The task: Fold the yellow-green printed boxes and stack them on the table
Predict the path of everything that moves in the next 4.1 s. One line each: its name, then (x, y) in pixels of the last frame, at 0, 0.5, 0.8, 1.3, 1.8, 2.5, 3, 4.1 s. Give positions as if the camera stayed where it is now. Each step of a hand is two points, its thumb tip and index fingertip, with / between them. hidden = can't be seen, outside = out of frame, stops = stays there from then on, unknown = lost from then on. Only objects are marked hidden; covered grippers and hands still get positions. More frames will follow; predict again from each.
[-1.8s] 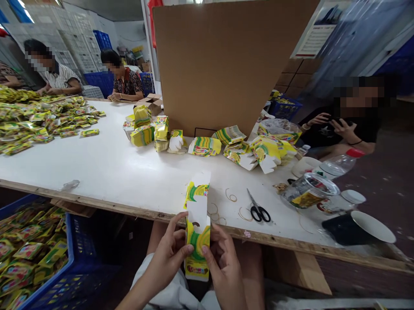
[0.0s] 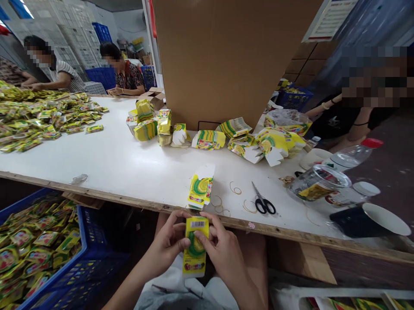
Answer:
yellow-green printed box: (201, 188) (201, 188) (202, 187) (205, 233) (196, 236) (201, 254) (200, 243) hidden
left hand: (192, 238)/(189, 218) (215, 231)/(215, 204) (196, 203)/(203, 196) (189, 225)/(191, 204) (194, 221)/(202, 215) (198, 252)/(199, 229) (199, 241)/(202, 219) (192, 209)/(201, 204)

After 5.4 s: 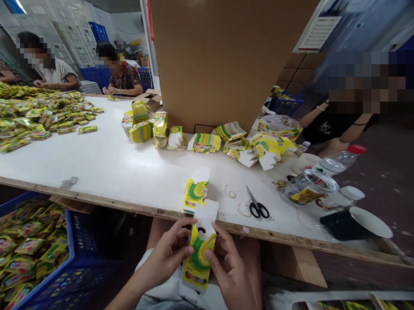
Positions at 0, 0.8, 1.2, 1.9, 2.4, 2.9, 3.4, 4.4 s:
yellow-green printed box: (197, 190) (197, 190) (197, 190) (197, 191) (200, 197) (197, 238) (201, 239) (200, 257)
left hand: (196, 250)/(197, 223) (193, 246)/(198, 224) (192, 247)/(196, 222) (196, 218)/(202, 199) (194, 224)/(202, 220) (189, 229)/(202, 224) (196, 234)/(192, 212) (197, 252)/(203, 228)
right hand: (209, 249)/(210, 227) (204, 237)/(202, 221) (200, 242)/(200, 224) unknown

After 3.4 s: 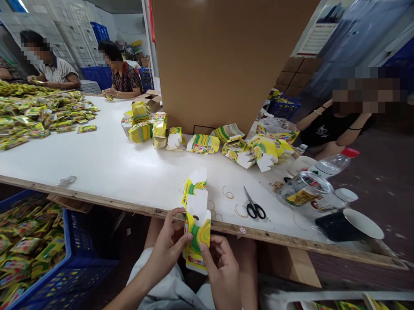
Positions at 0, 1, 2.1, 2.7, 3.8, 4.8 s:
yellow-green printed box: (198, 237) (196, 254) hidden hidden hidden hidden
yellow-green printed box: (195, 187) (195, 187) (208, 223) (196, 242) (199, 259) (196, 257)
left hand: (193, 232)/(190, 211) (194, 250)/(201, 227) (195, 242)/(210, 236) (195, 247)/(210, 232) (197, 256)/(198, 229) (196, 248)/(199, 224)
right hand: (201, 242)/(203, 236) (204, 241)/(202, 227) unknown

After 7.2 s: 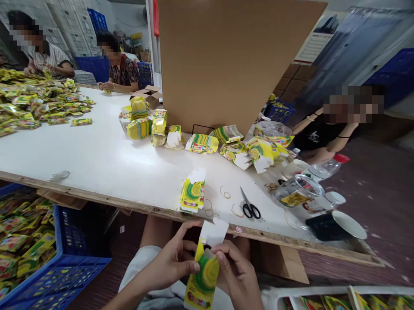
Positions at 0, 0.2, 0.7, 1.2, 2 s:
yellow-green printed box: (205, 271) (205, 267) (206, 267) outside hidden
yellow-green printed box: (193, 191) (193, 191) (193, 191) (193, 191) (205, 222)
left hand: (203, 271)/(205, 232) (204, 262)/(210, 236) (208, 261)/(211, 234) (200, 233)/(201, 210) (200, 256)/(202, 239)
right hand: (217, 252)/(214, 249) (225, 249)/(219, 235) (210, 251)/(210, 234) outside (235, 245)/(223, 245)

